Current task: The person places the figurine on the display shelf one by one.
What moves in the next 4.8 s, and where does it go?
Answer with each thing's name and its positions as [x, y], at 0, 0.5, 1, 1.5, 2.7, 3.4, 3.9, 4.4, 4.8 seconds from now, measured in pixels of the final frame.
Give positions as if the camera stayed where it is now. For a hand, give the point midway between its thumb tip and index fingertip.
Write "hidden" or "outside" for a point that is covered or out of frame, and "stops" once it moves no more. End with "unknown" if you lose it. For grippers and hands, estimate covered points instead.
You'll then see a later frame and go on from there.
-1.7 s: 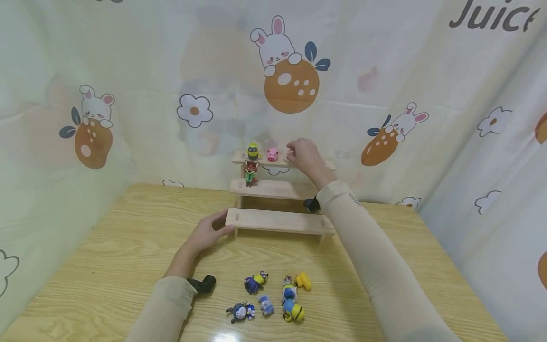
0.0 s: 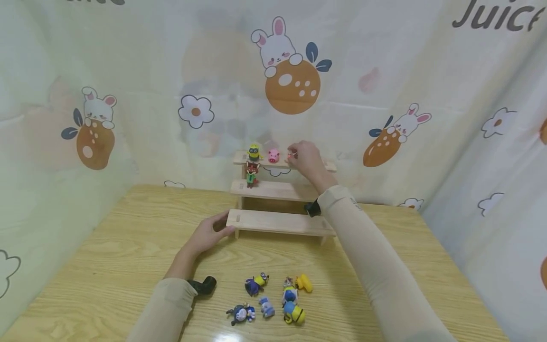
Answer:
yellow duck figurine: [304, 282] [304, 282] [304, 282] [304, 282] [304, 282] [304, 282] [302, 280] [301, 277] [302, 257]
right hand: [297, 154] [298, 152] [298, 149] [297, 149] [301, 205] [300, 253] [307, 277] [308, 277] [309, 255]

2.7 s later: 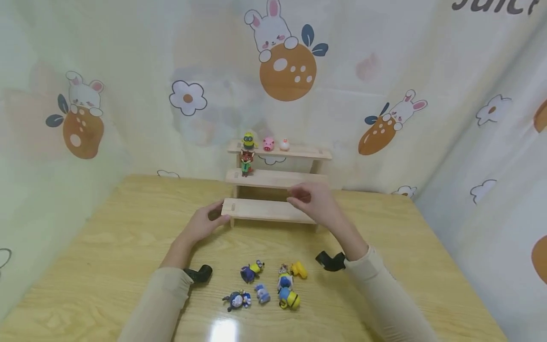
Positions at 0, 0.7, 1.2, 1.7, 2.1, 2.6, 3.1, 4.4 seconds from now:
yellow duck figurine: [299, 270] [299, 270] [297, 268] [297, 266] [298, 245] [297, 242] [292, 250] [292, 248]
right hand: [296, 195] [296, 242] [303, 265] [303, 265] [304, 244] [301, 241] [301, 245] [300, 247]

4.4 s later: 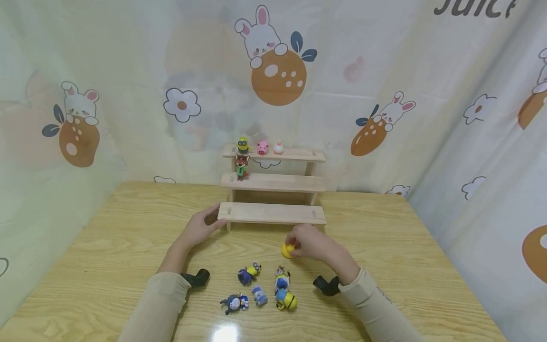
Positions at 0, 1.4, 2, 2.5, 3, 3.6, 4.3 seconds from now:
yellow duck figurine: [288, 250] [287, 251] [288, 250] [289, 240] [295, 176] [296, 148] [295, 148]
right hand: [296, 248] [296, 248] [296, 248] [298, 237] [305, 177] [305, 148] [305, 147]

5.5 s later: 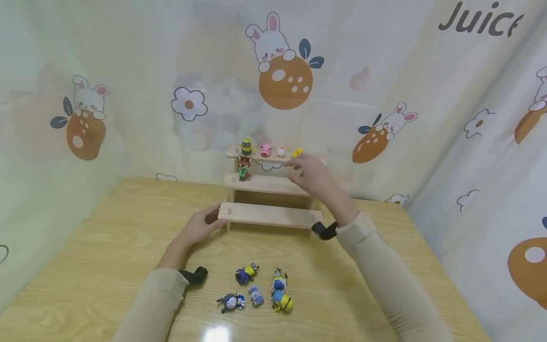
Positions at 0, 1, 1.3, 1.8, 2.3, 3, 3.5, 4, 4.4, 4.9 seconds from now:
minion figurine with dark blue cape: [247, 274] [247, 274] [247, 274] [247, 273] [248, 272] [254, 259] [256, 255] stops
right hand: [294, 172] [263, 233] [257, 251] [257, 266] [259, 267] [264, 254] stops

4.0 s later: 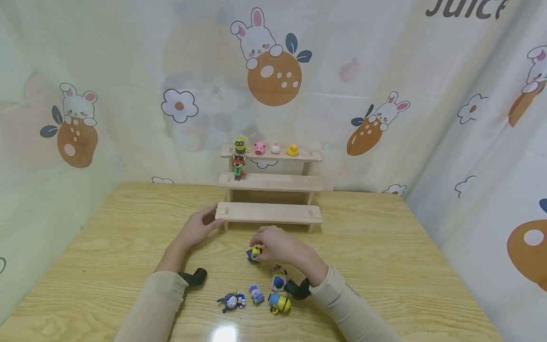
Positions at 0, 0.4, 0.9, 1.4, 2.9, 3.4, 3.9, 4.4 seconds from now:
minion figurine with dark blue cape: [255, 254] [254, 254] [254, 253] [255, 245] [259, 171] stops
right hand: [263, 250] [263, 250] [263, 250] [264, 241] [266, 167] stops

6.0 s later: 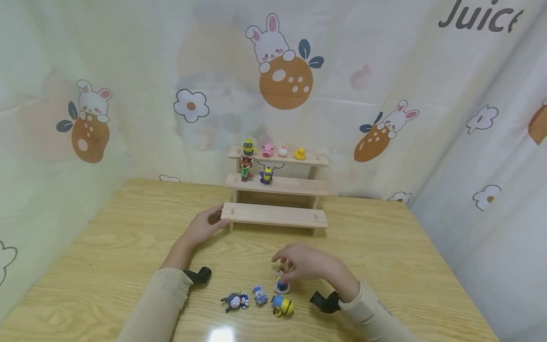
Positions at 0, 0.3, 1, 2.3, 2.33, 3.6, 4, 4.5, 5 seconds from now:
animal figurine in white, blue and yellow outfit: [283, 279] [283, 279] [281, 274] [285, 254] stops
right hand: [284, 267] [284, 274] [286, 274] [289, 251] [289, 250] [291, 254] [296, 251] stops

